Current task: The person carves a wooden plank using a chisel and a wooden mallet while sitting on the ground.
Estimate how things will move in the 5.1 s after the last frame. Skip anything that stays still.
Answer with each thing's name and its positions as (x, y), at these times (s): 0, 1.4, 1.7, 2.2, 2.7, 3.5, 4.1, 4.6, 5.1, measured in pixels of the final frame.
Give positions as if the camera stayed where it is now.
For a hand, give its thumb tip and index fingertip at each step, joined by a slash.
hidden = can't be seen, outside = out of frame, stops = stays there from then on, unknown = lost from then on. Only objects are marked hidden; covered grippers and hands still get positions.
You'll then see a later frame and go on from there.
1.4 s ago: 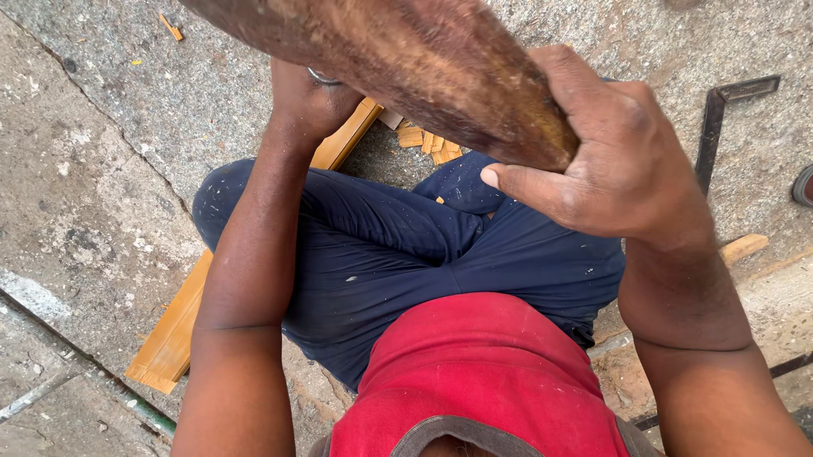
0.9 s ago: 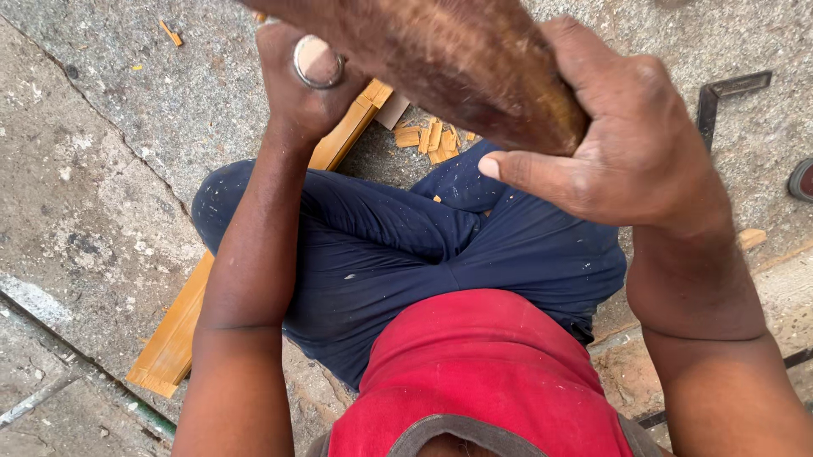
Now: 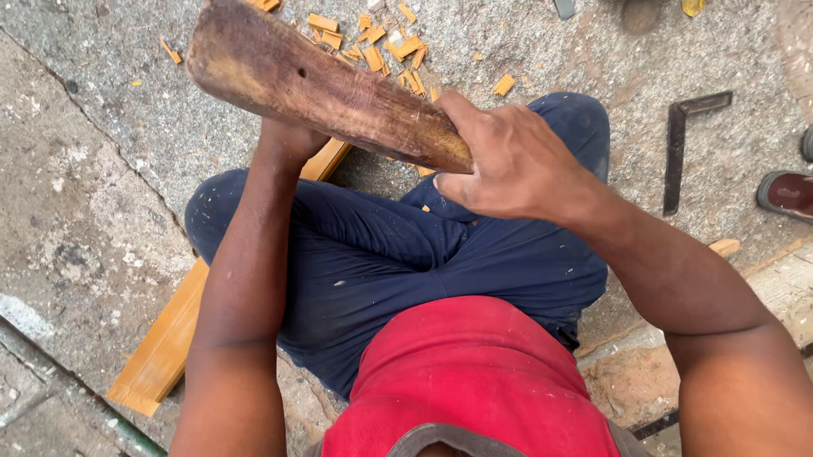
wooden mallet: (330, 91) (585, 83) (586, 84) (587, 78) (590, 89) (592, 91) (598, 94) (543, 117) (283, 202)
wide chisel with blue blade and metal-ringed handle: hidden (284, 66) (308, 79) (287, 134) (322, 169) (310, 169) (305, 161) (305, 160) (300, 142)
left hand: (356, 107)/(341, 74) (328, 28)/(314, 48) (364, 57)/(338, 65) (315, 112)/(292, 107) (331, 158)/(325, 166) (318, 156)/(309, 160) (300, 147)/(298, 153) (294, 143)/(295, 148) (278, 140)/(278, 126)
right hand: (444, 174)/(446, 97) (573, 146)/(575, 135) (576, 146)/(575, 134) (580, 139)/(574, 131) (582, 143)/(574, 133) (581, 143)/(579, 136) (585, 138)/(582, 131) (531, 182)/(533, 143) (424, 187)/(391, 130)

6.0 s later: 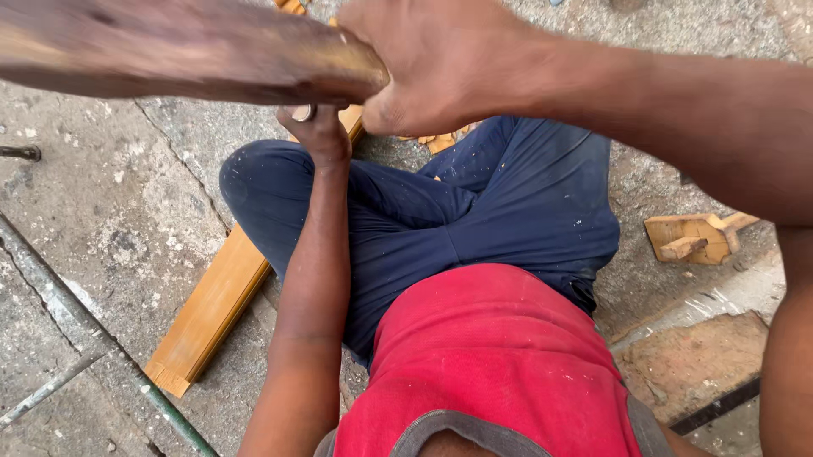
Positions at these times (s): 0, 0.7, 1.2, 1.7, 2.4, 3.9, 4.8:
wooden mallet: (191, 51) (319, 37) (315, 96) (278, 25) (259, 29) (341, 61) (321, 50)
left hand: (328, 89)/(311, 82) (319, 82)/(321, 89) (332, 83)/(306, 70) (327, 78)/(328, 87) (313, 85)/(318, 105) (334, 83)/(306, 70) (307, 95)/(289, 84)
right hand: (383, 112)/(362, 51) (446, 103)/(450, 46) (443, 129)/(433, 71) (444, 102)/(422, 11) (439, 126)/(434, 50) (455, 121)/(451, 75) (454, 114)/(443, 62)

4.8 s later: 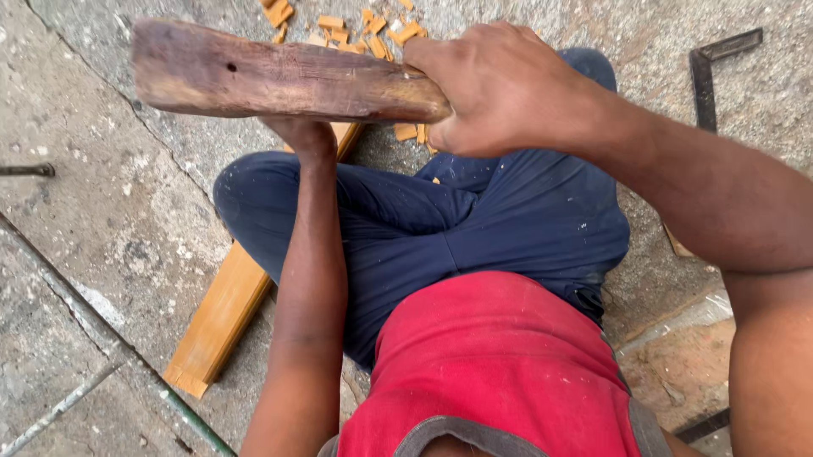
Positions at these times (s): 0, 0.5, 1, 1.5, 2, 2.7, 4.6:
wooden mallet: (290, 79) (317, 98) (424, 83) (463, 178) stops
wide chisel with blue blade and metal-ringed handle: hidden hidden (291, 37) (350, 41) (421, 45) (433, 51) (722, 88)
left hand: (292, 93)/(272, 83) (323, 99)/(304, 88) (308, 23)/(313, 35) unknown
right hand: (445, 122)/(430, 65) (446, 133)/(428, 78) (462, 177)/(464, 148) (455, 132)/(462, 92) (386, 75)/(374, 50) (401, 85)/(399, 57) (700, 81)/(712, 72)

